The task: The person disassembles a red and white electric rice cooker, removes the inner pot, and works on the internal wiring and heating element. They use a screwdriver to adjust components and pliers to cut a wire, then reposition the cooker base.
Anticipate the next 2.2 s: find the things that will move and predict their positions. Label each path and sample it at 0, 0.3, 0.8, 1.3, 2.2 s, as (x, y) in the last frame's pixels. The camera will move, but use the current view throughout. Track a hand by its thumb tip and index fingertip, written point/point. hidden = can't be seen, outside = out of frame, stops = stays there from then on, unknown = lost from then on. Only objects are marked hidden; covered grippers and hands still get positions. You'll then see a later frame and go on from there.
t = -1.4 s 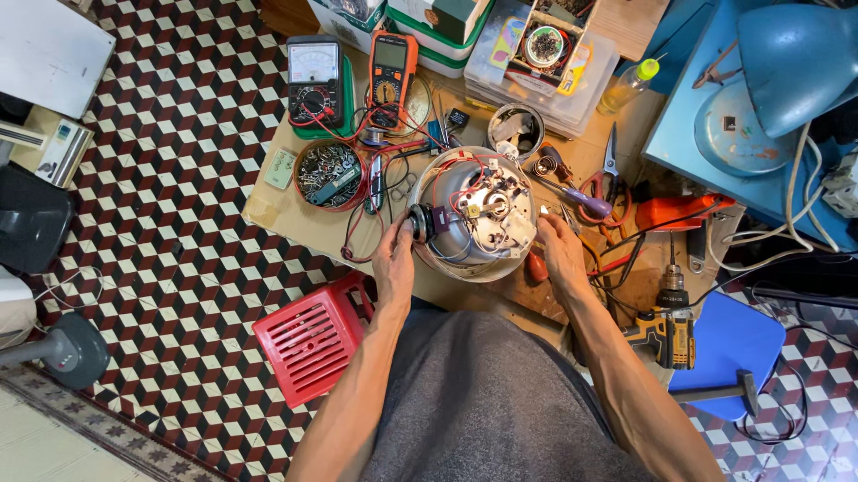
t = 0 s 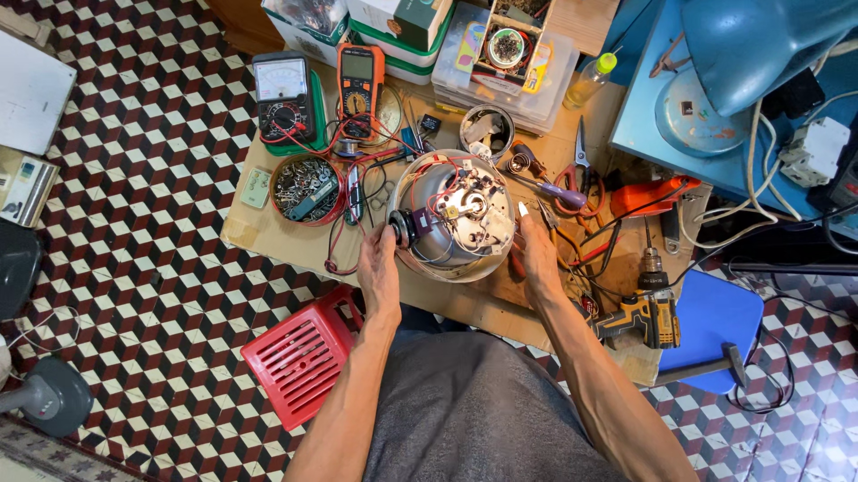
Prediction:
right hand: (531, 219)/(517, 218) (524, 217)/(509, 217) (527, 218)/(513, 216) (527, 221)/(514, 219) (515, 200)/(515, 187)

